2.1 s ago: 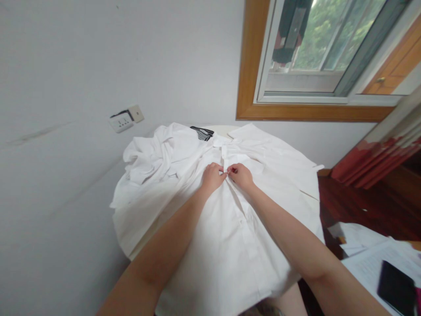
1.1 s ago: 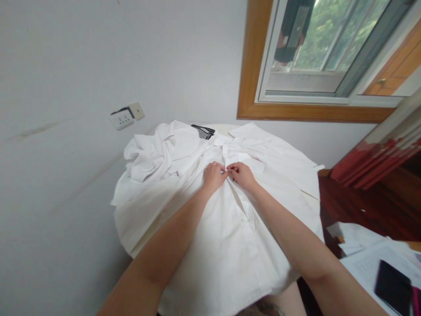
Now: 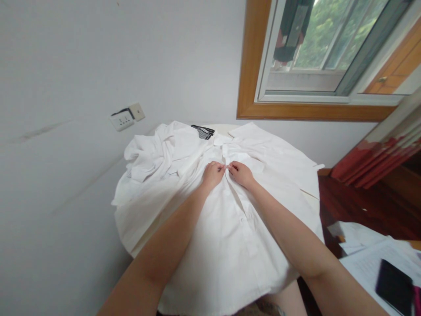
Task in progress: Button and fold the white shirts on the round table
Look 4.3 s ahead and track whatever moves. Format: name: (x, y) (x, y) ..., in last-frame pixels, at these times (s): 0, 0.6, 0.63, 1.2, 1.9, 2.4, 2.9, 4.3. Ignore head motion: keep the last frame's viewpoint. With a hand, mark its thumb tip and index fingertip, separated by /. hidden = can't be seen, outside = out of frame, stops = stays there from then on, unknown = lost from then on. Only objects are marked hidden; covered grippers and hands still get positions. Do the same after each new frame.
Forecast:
white button-up shirt: (231, 207) (229, 207) (229, 207) (229, 201) (230, 196) stops
left hand: (224, 167)/(225, 170) (221, 172)/(222, 171) (221, 174)/(222, 172) (218, 179)/(221, 171) (224, 175)/(223, 167) (224, 176)/(223, 169) (229, 177)/(229, 177) (228, 178)/(228, 181)
right hand: (229, 166)/(229, 171) (237, 168)/(235, 172) (238, 170)/(236, 173) (232, 179)/(230, 170) (236, 171)/(233, 168) (236, 182)/(234, 178) (237, 176)/(236, 178) (236, 179)/(233, 179)

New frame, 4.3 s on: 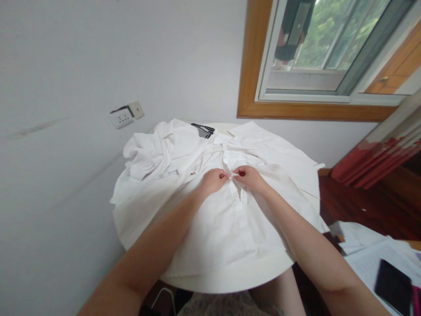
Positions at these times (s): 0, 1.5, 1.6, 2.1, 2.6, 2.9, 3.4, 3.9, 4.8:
white button-up shirt: (232, 196) (229, 196) (229, 196) (229, 196) (229, 196) (229, 196) (229, 196) (229, 193) (228, 186)
left hand: (227, 176)/(228, 180) (227, 172)/(226, 180) (227, 173)/(226, 179) (224, 173)/(225, 179) (224, 173)/(226, 179) (224, 172)/(225, 178) (222, 174)/(225, 171) (224, 176)/(227, 168) (220, 171)/(224, 167)
right hand: (236, 178)/(233, 178) (229, 178)/(229, 177) (229, 178)/(229, 178) (230, 178)/(230, 177) (228, 173)/(229, 179) (229, 172)/(230, 179) (236, 170)/(234, 172) (234, 177)/(232, 168) (240, 167)/(235, 163)

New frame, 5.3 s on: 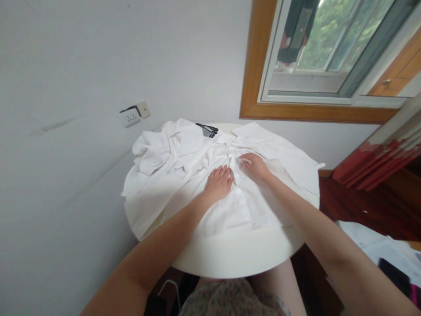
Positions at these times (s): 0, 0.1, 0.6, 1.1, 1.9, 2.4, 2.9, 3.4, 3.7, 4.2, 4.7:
left hand: (230, 178)/(229, 169) (230, 178)/(229, 169) (230, 178)/(231, 170) (229, 180)/(231, 179) (235, 187)/(236, 185) (237, 187)/(235, 186) (237, 187)/(236, 186) (234, 187)/(235, 190) (237, 184)/(233, 189) stops
right hand: (243, 162)/(239, 160) (241, 164)/(238, 162) (241, 176)/(247, 180) (248, 166)/(248, 174) (239, 180)/(245, 179) (247, 170)/(249, 175) (243, 179)/(241, 183) (241, 183)/(245, 186) (242, 183)/(245, 186) (241, 186)/(241, 190) (240, 185)/(238, 189)

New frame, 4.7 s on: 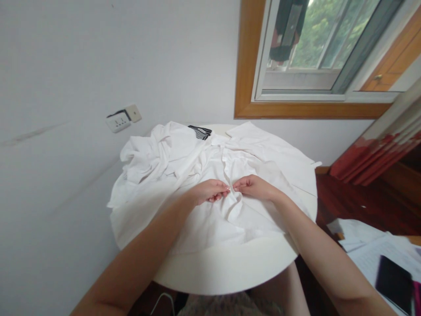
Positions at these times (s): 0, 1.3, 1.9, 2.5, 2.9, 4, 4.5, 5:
white button-up shirt: (228, 186) (229, 185) (228, 186) (229, 185) (229, 184) (228, 186) (226, 188) (229, 202)
left hand: (233, 189)/(226, 194) (231, 190)/(229, 194) (229, 194)/(225, 195) (230, 194)/(226, 195) (232, 193)/(226, 195) (224, 182)/(224, 185) (224, 184)/(222, 171) (224, 195)/(222, 186)
right hand: (234, 190)/(232, 194) (233, 188)/(229, 187) (231, 190)/(227, 191) (232, 191)/(229, 191) (229, 187)/(234, 193) (236, 179)/(235, 183) (236, 188)/(237, 175) (243, 207)/(242, 189)

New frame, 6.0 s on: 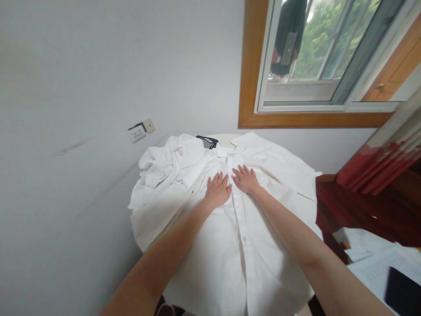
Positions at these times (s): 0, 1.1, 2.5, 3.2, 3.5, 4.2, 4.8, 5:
left hand: (230, 185)/(227, 176) (230, 180)/(229, 171) (230, 175)/(233, 169) (227, 173)/(230, 166) (229, 175)/(231, 166) (233, 172)/(232, 169) (234, 175)/(234, 169) (234, 176)/(234, 168)
right hand: (233, 176)/(233, 168) (239, 169)/(236, 170) (237, 172)/(235, 167) (234, 174)/(233, 168) (234, 175)/(233, 168) (238, 171)/(239, 166) stops

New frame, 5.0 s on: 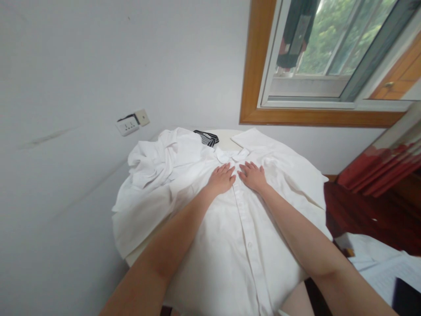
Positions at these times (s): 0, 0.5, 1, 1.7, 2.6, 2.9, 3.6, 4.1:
right hand: (239, 172)/(240, 166) (241, 172)/(248, 166) (242, 167)/(244, 163) (241, 161)/(243, 159) (235, 167)/(235, 161) (235, 167)/(234, 160) (233, 169)/(231, 162) (233, 169)/(231, 162)

